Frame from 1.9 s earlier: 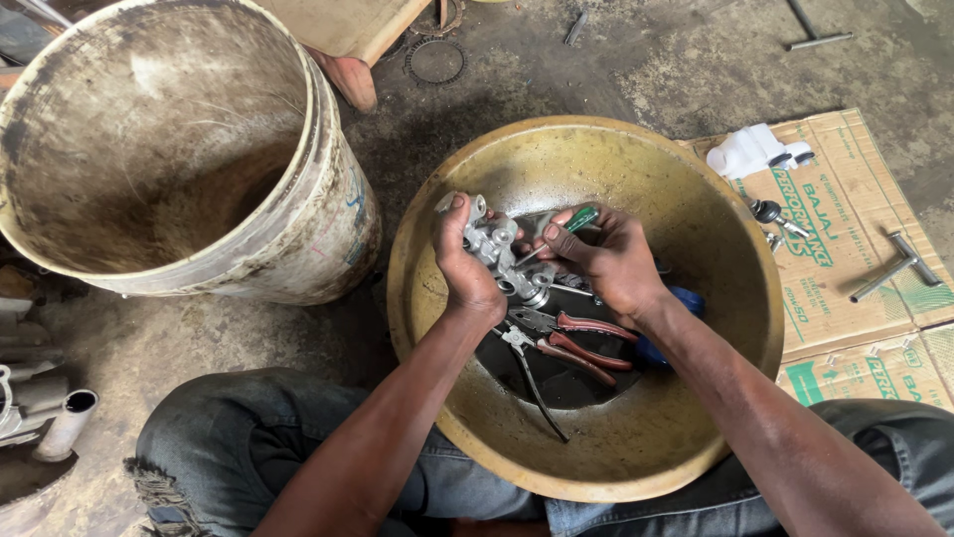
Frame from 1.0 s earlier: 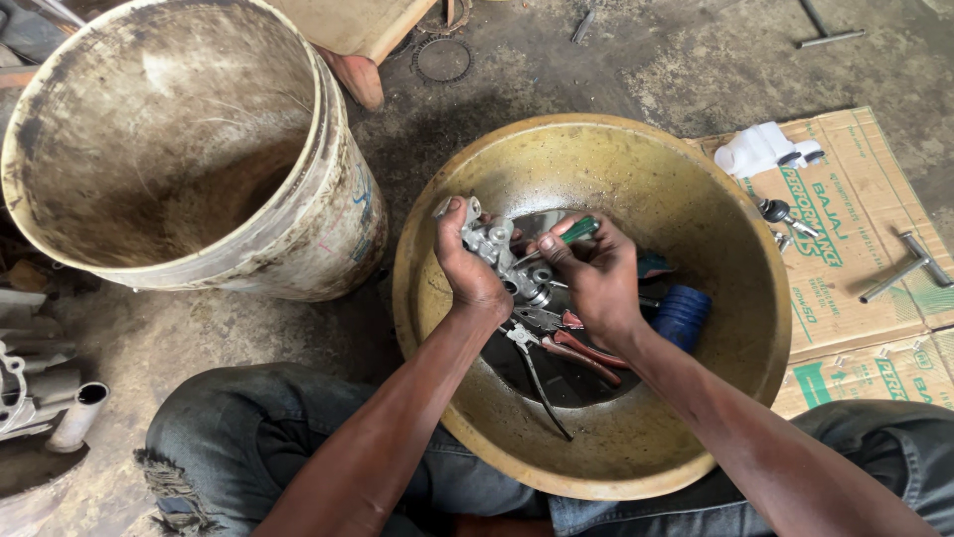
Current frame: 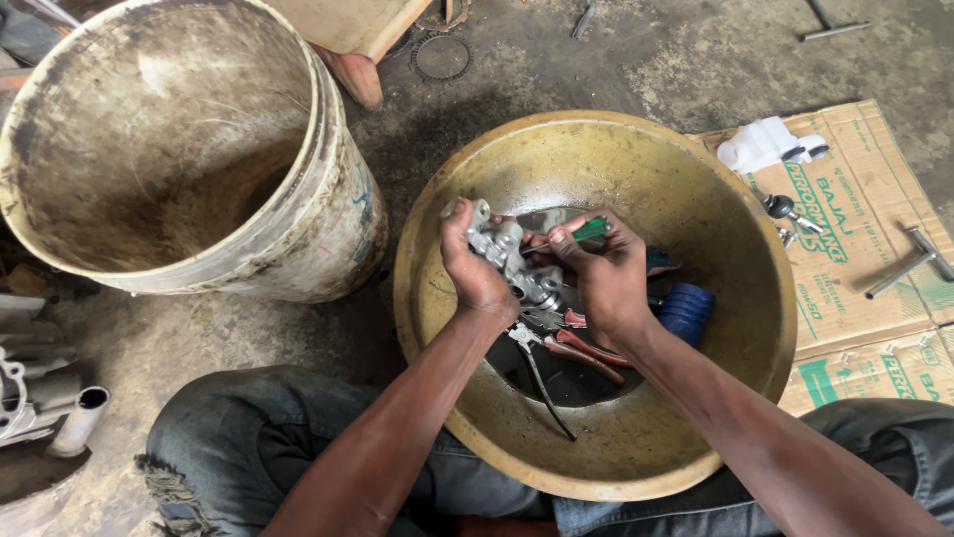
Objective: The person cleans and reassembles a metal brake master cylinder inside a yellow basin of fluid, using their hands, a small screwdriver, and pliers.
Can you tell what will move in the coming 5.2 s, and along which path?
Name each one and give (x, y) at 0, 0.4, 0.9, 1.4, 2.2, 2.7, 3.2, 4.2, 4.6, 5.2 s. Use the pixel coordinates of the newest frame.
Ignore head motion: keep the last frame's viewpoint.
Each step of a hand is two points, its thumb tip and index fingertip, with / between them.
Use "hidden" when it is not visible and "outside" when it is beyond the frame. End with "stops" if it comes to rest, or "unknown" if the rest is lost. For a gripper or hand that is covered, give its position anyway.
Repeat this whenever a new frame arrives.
silver metal master cylinder body: (504, 254) (509, 260) (516, 264) (508, 258) (503, 254) (502, 259) (508, 259) (507, 263) (491, 246) (482, 245)
small green-handled screwdriver: (578, 236) (570, 236) (573, 244) (563, 249) (567, 248) (579, 242) (575, 243) (575, 238) (580, 239) (571, 245)
left hand: (459, 204)/(488, 213) (468, 196)/(500, 214) (498, 196)/(525, 220) (487, 189)/(517, 216) (478, 199)/(513, 219) (459, 190)/(507, 216) (472, 198)/(517, 223) (453, 193)/(498, 215) (432, 190)/(478, 206) (430, 186)/(467, 202)
right hand: (558, 228)/(565, 229) (547, 254)/(550, 247) (569, 269)/(551, 259) (554, 271)/(543, 258) (541, 266)/(544, 256) (551, 264)/(558, 251) (549, 265)/(551, 258) (552, 253)/(555, 252) stops

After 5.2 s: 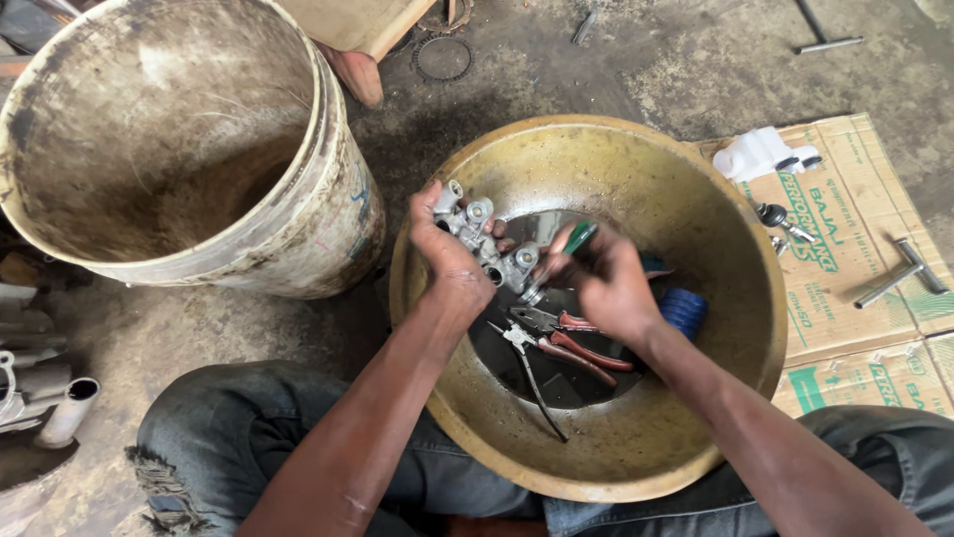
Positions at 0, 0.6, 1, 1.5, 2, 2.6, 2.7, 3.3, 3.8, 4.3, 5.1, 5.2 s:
silver metal master cylinder body: (483, 242) (518, 236) (516, 216) (509, 209) (510, 210) (508, 209) (513, 210) (502, 208) (480, 215) (485, 221) (495, 220) (494, 221)
small green-handled screwdriver: (571, 245) (590, 223) (571, 256) (566, 262) (569, 262) (570, 264) (572, 263) (573, 327) (573, 384) stops
maroon and teal sandpaper piece: (654, 267) hidden hidden hidden hidden hidden hidden hidden hidden (627, 287) (581, 247) (561, 259)
left hand: (432, 182)/(469, 199) (514, 200)/(541, 211) (506, 194)/(529, 194) (501, 196)/(523, 176) (504, 201)/(522, 176) (506, 201)/(519, 168) (508, 205)/(520, 169) (500, 208)/(521, 176) (476, 210)/(495, 185) (481, 213)/(494, 176) (496, 216)/(513, 200) (494, 213)/(511, 192)
right hand: (552, 257)/(556, 251) (569, 232)/(573, 227) (542, 265)/(554, 259) (540, 275)/(535, 262) (543, 272)/(544, 264) (536, 271)/(545, 262) (539, 276)/(553, 269) (579, 278)/(589, 273) (614, 279)/(617, 246) (629, 289)/(628, 257) (611, 263)/(578, 245) (584, 270)/(553, 251)

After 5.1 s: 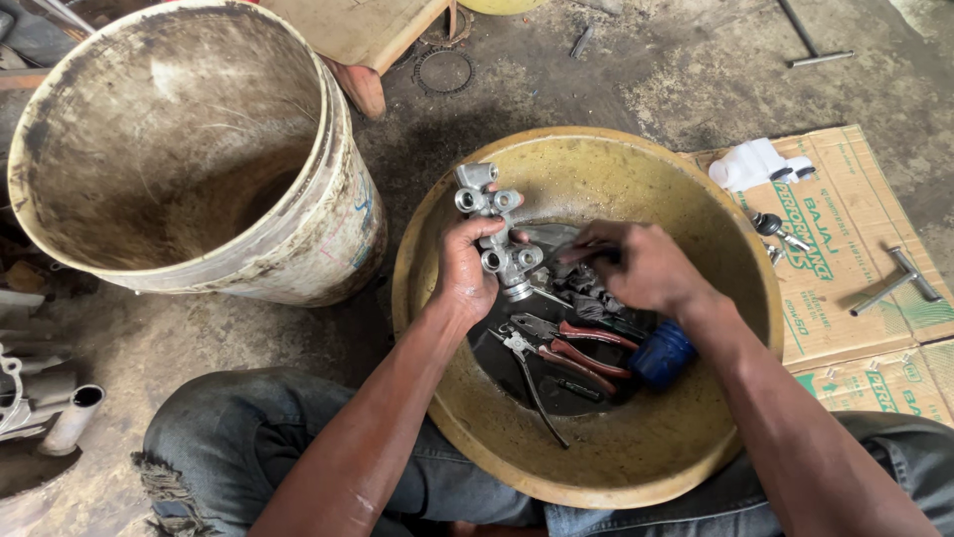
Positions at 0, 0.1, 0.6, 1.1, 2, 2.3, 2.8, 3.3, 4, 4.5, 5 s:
maroon and teal sandpaper piece: (578, 255) (560, 266) (552, 266) (540, 275) (527, 303) (538, 292) (552, 285) (552, 290) (550, 280) (540, 291) (569, 268)
left hand: (496, 224)/(512, 209) (494, 221)/(511, 202) (491, 212)/(513, 206) (498, 214)/(514, 209) (505, 212)/(466, 198) (507, 212)/(471, 197) (521, 218)/(474, 193) (513, 233)/(502, 208) (520, 228)/(496, 192) (523, 230)/(491, 194) (513, 224)/(509, 216)
right hand: (607, 270)/(575, 253) (582, 277)/(551, 258) (556, 291)/(545, 261) (555, 273)/(537, 264) (556, 291)/(534, 279) (570, 282)/(544, 273) (568, 284)/(540, 274) (571, 293)/(544, 274) (579, 277)/(549, 266) (563, 286)/(531, 279) (603, 264)/(567, 250)

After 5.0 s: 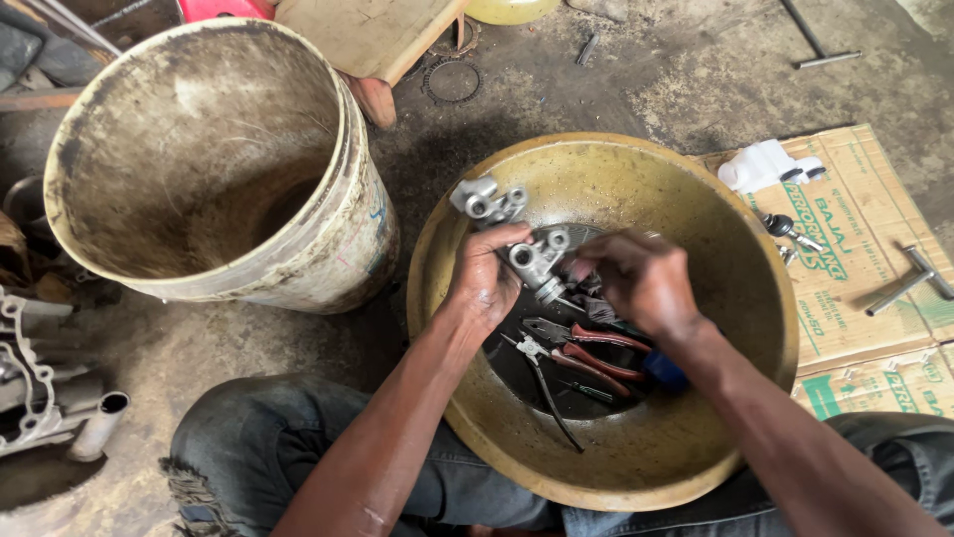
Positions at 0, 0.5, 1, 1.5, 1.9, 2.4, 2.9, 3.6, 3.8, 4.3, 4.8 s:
silver metal master cylinder body: (511, 236) (513, 248) (530, 284) (537, 280) (538, 270) (532, 274) (520, 246) (500, 229) (494, 233) stops
maroon and teal sandpaper piece: (578, 268) (591, 237) (559, 266) (567, 252) (562, 256) (553, 253) (554, 275) (530, 300) (545, 286) (537, 295) (551, 290)
left hand: (522, 225)/(518, 217) (522, 222)/(527, 223) (533, 248)/(547, 253) (542, 248)/(554, 251) (533, 245)/(554, 244) (531, 243)/(548, 243) (524, 228)/(545, 225) (523, 226)/(515, 193) (517, 223)/(506, 187) (518, 226)/(502, 192) (512, 226)/(496, 199)
right hand: (612, 264)/(577, 250) (600, 247)/(588, 234) (539, 275)/(535, 247) (557, 249)/(561, 247) (552, 253)/(555, 250) (552, 256)/(555, 255) (554, 286)/(549, 274) (573, 293)/(542, 286) (562, 275)/(547, 277) (579, 296)/(544, 270) (574, 278)/(550, 266)

